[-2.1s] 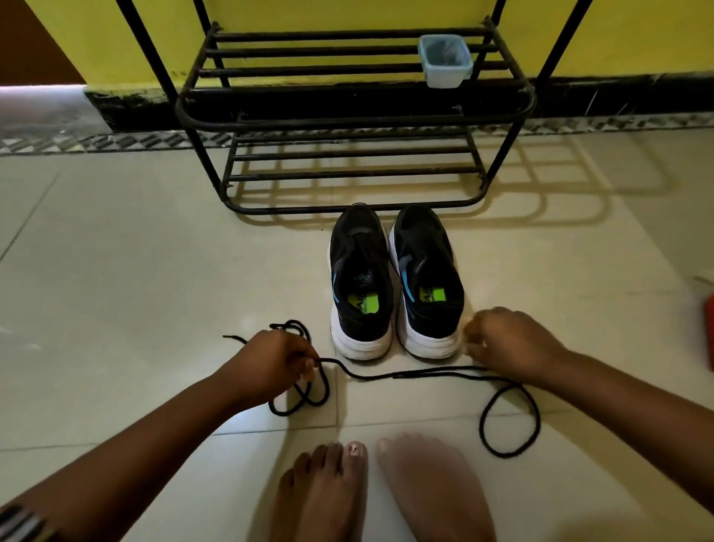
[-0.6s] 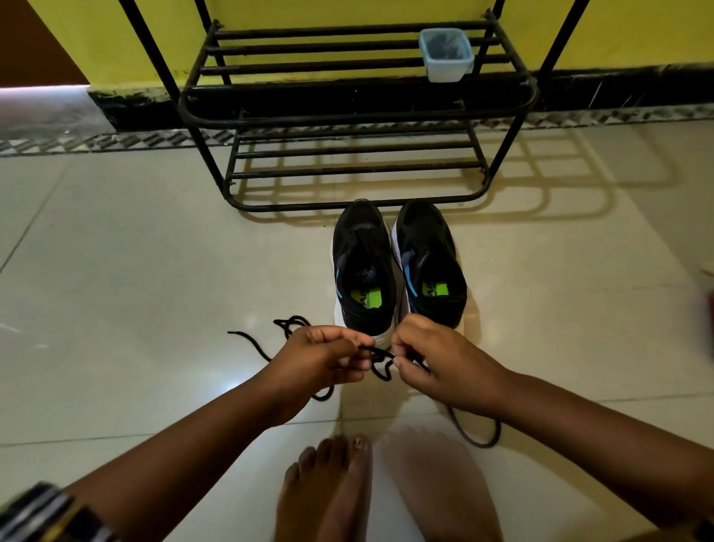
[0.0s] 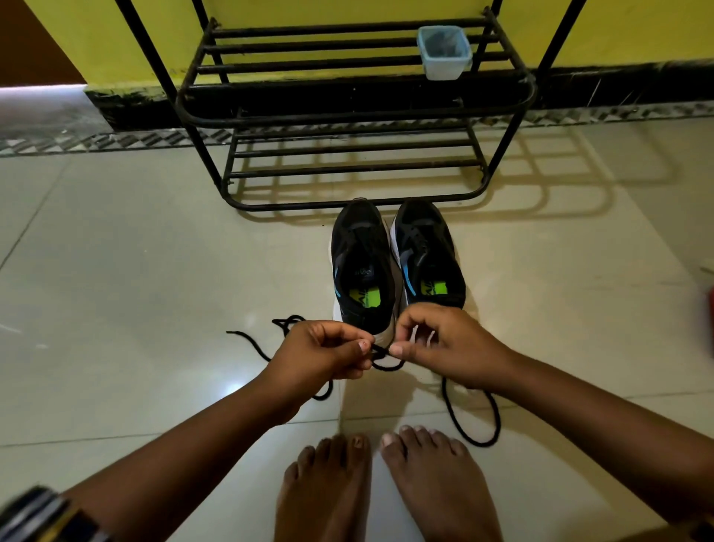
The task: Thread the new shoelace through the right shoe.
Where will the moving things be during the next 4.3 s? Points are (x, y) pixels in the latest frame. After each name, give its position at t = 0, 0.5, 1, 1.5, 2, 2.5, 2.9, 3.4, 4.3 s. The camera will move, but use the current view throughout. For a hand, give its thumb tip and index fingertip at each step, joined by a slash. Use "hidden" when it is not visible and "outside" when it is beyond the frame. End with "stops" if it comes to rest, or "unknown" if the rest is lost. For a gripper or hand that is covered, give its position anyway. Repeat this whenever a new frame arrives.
black shoelace: (383, 354) (390, 330) (421, 365) (412, 364) (388, 348) (392, 333) (384, 382) (384, 309) (323, 267)
left hand: (366, 345)/(375, 342) (375, 327)/(385, 321) (382, 325)/(395, 323) (374, 322)/(389, 323) (332, 312)/(335, 307) (306, 300)/(323, 315) (384, 310)/(390, 334) (312, 297)/(322, 307) (369, 294)/(364, 299)
right hand: (387, 349)/(398, 345) (394, 325)/(400, 353) (386, 328)/(390, 358) (384, 336)/(391, 370) (416, 334)/(440, 359) (477, 301)/(490, 329) (392, 319)/(405, 337) (454, 302)/(453, 319) (419, 303)/(414, 292)

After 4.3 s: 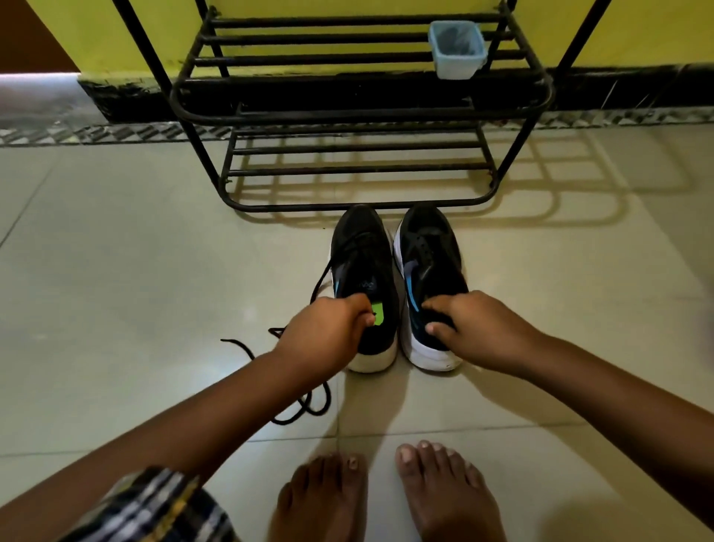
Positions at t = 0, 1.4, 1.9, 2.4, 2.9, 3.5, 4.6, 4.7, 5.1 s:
black shoelace: (324, 277) (405, 288) (320, 297) (391, 280) (316, 298) (316, 297) (314, 297) (313, 299) (413, 285)
black sneaker with white sole: (430, 284) (430, 340) (431, 346) (429, 346) (430, 347) (427, 348) (426, 350) (426, 351) (428, 346)
black sneaker with white sole: (364, 283) (368, 338) stops
left hand: (371, 307)/(366, 311) (399, 280)/(401, 281) (409, 279)/(408, 277) (378, 240)/(389, 252) (402, 290)/(402, 285) (429, 301)/(409, 296) (402, 298)/(405, 299) (405, 299)/(406, 297) (405, 297)/(406, 274)
right hand: (424, 318)/(419, 304) (415, 298)/(417, 300) (414, 310)/(421, 311) (423, 301)/(421, 291) (417, 300)/(416, 292) (422, 319)/(414, 317) (417, 293)/(414, 287) (418, 298)/(415, 288) (457, 281)/(459, 286)

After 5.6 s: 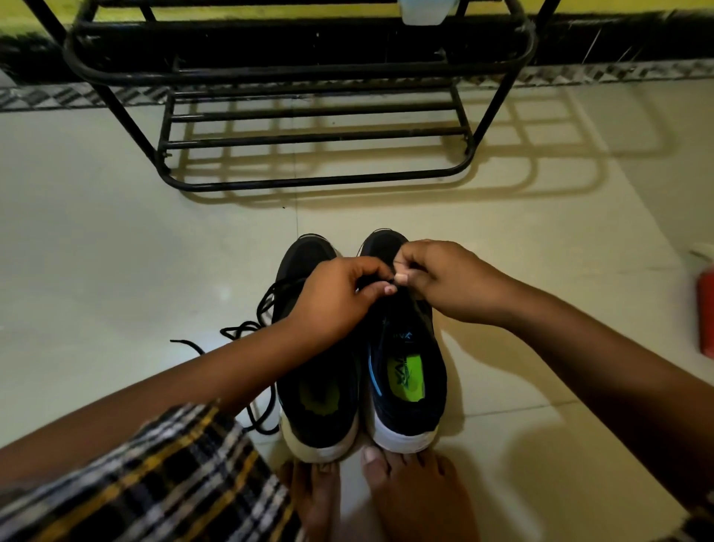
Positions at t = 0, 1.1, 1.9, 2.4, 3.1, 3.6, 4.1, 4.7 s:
black shoelace: (270, 296) (266, 293) (262, 296) (263, 295) (267, 291) (276, 286) (412, 250) (523, 102)
left hand: (392, 286)/(398, 283) (377, 271)/(384, 273) (380, 279)/(382, 283) (384, 280)/(387, 285) (393, 278)/(375, 275) (390, 283)/(377, 271) (324, 256)/(348, 267) unknown
right hand: (395, 273)/(401, 281) (398, 290)/(421, 315) (397, 292)/(427, 316) (394, 296)/(429, 318) (387, 304)/(417, 322) (395, 287)/(391, 283) (400, 307)/(403, 306) unknown

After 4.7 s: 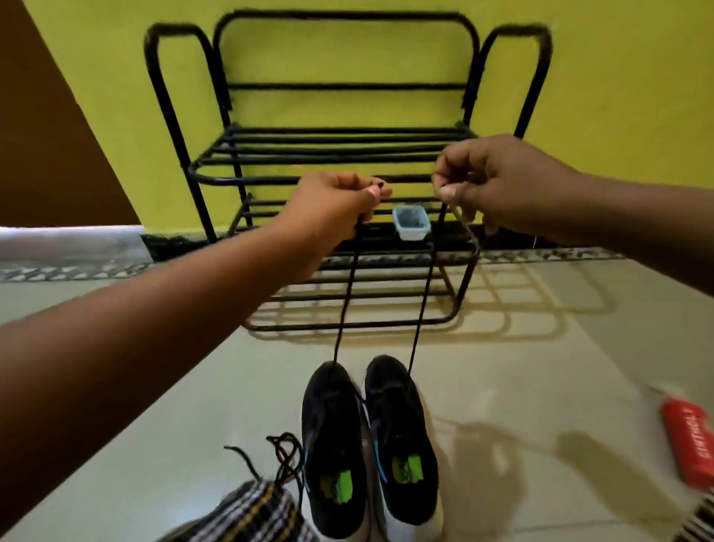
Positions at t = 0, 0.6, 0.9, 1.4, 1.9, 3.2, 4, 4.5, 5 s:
black shoelace: (424, 302) (441, 233) (432, 239) (425, 246) (419, 250) (425, 251) (424, 251) (375, 355) (435, 409)
left hand: (378, 190)/(394, 190) (413, 73)/(426, 69) (417, 83)/(425, 78) (419, 93)/(429, 87) (420, 94)/(400, 75) (437, 109)/(441, 106) (406, 109)/(403, 105) (351, 344)/(351, 344) (392, 379)/(373, 374)
right hand: (440, 178)/(442, 191) (465, 55)/(464, 52) (453, 59)/(448, 59) (435, 76)/(436, 78) (423, 87)/(422, 82) (435, 89)/(434, 87) (427, 82)/(426, 84) (403, 353)/(403, 358) (412, 386)/(413, 383)

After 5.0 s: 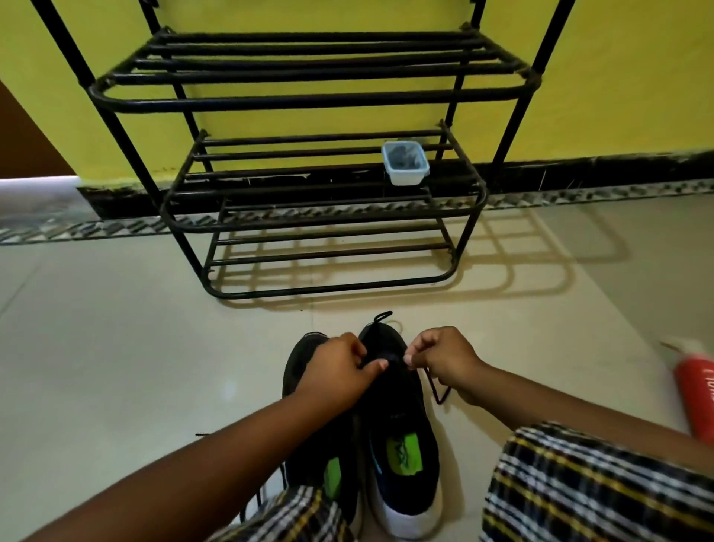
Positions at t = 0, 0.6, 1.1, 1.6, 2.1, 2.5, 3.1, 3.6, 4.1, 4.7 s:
black shoelace: (435, 389) (446, 342) (445, 341) (446, 343) (445, 343) (444, 343) (444, 342) (351, 361) (378, 327) (354, 362)
left hand: (386, 358)/(363, 350) (379, 375)/(370, 385) (369, 374)/(376, 378) (367, 376)/(372, 378) (368, 376)/(374, 378) (380, 372)/(376, 379) (379, 373)/(375, 385) (325, 288)/(334, 294) (368, 331)/(372, 345) (333, 332)/(321, 340)
right hand: (408, 361)/(410, 360) (388, 372)/(388, 376) (385, 371)/(384, 381) (386, 370)/(384, 379) (385, 374)/(381, 383) (385, 377)/(379, 379) (393, 387)/(429, 402) (391, 391)/(423, 403) stops

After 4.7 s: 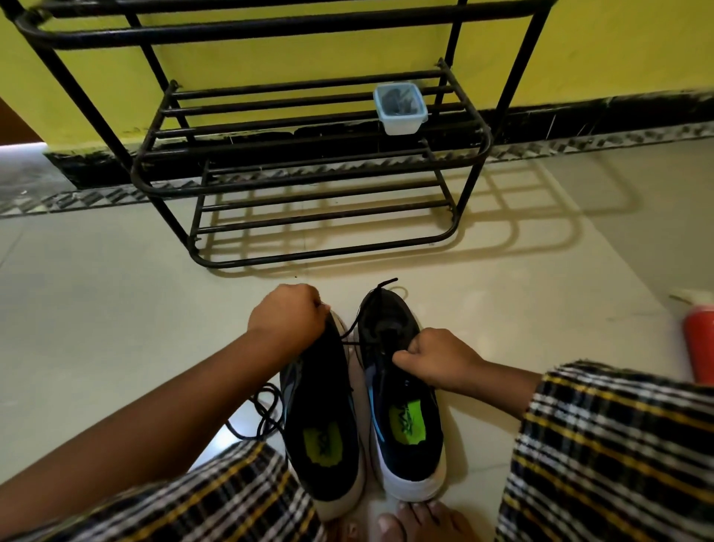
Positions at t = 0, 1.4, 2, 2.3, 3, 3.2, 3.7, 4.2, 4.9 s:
black shoelace: (351, 329) (340, 294) (349, 305) (349, 298) stops
left hand: (327, 298)/(315, 307) (313, 282)/(327, 270) (342, 319)/(351, 317) (353, 321)/(364, 316) (389, 342)/(391, 340) (392, 347)/(393, 350) (394, 348)/(395, 352) (392, 351)/(395, 356) (386, 336)/(391, 343)
right hand: (393, 352)/(423, 367) (394, 349)/(422, 365) (393, 355)/(422, 370) (394, 355)/(424, 371) (412, 352)/(432, 364) (412, 356)/(436, 368) (403, 361)/(428, 374) (403, 359)/(424, 370) (390, 354)/(407, 364)

